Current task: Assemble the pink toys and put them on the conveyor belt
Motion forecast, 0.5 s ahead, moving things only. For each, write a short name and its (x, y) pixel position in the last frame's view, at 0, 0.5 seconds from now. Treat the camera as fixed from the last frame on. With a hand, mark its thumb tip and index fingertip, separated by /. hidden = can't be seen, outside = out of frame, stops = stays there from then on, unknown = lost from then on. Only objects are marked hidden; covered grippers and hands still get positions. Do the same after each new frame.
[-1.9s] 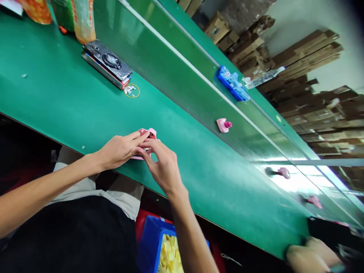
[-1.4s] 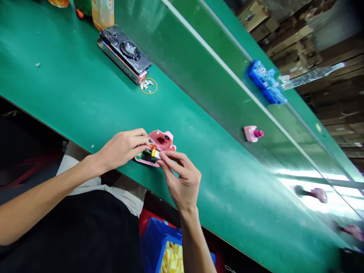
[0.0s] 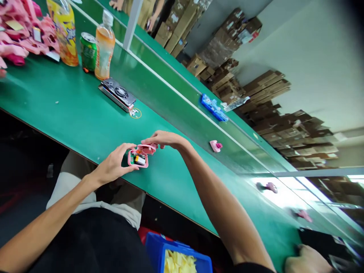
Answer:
pink toy camera: (141, 155) (142, 138)
left hand: (137, 164)/(137, 146) (133, 126)/(140, 122)
right hand: (137, 141)/(149, 148) (148, 134)/(139, 132)

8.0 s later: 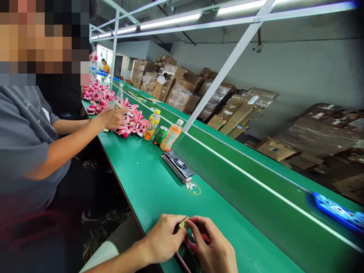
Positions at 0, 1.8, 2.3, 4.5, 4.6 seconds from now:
pink toy camera: (191, 246) (198, 262) (192, 256) (180, 236) (182, 232)
left hand: (186, 229)/(195, 236) (189, 267)/(202, 257) outside/(200, 250) (163, 222)/(172, 207) (164, 213)/(172, 200)
right hand: (189, 221)/(188, 220) outside outside/(181, 272) (198, 234)/(192, 223) (197, 236)/(188, 217)

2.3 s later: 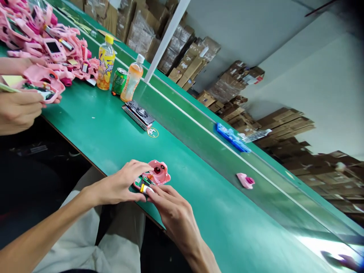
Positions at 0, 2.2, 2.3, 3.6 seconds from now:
pink toy camera: (151, 177) (143, 170) (145, 167) (167, 157)
left hand: (144, 198)/(157, 171) (127, 163)/(134, 149) (126, 155)/(133, 143) (159, 145)/(157, 142)
right hand: (155, 197)/(143, 190) (156, 161)/(151, 155) (155, 163)/(148, 152) (175, 163)/(162, 156)

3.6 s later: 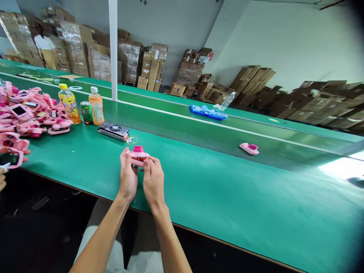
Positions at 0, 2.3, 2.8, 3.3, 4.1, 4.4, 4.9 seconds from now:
pink toy camera: (137, 157) (179, 125) (188, 132) stops
pink toy camera: hidden (94, 152) (94, 152) (94, 152) (110, 149) (129, 155) (124, 173)
right hand: (146, 159)/(138, 158) (183, 129)/(184, 132) (200, 130)/(200, 132) (183, 131)/(184, 129) (121, 145)/(119, 143) (135, 155)/(134, 157) (116, 167)/(112, 161)

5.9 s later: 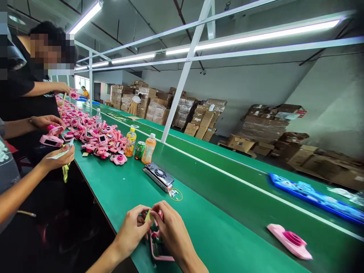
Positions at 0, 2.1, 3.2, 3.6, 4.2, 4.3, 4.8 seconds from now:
pink toy camera: (160, 239) (160, 240) (158, 238) (159, 237) (157, 239) (159, 234) (149, 235)
left hand: (158, 218)/(155, 214) (151, 244)/(152, 230) (148, 232)/(151, 236) (146, 248)/(156, 237) (145, 249)/(159, 242) (145, 250)/(160, 244) (140, 229)/(141, 209)

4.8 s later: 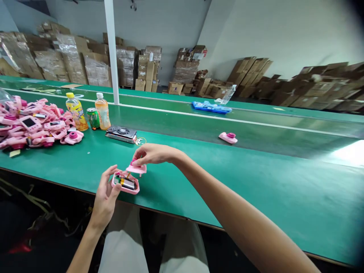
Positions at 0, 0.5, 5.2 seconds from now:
pink toy camera: (129, 177) (142, 169) (207, 125)
left hand: (120, 179)/(116, 165) (121, 157)/(130, 152) (164, 134)/(165, 135)
right hand: (132, 166)/(136, 168) (139, 156)/(127, 154) (176, 127)/(178, 130)

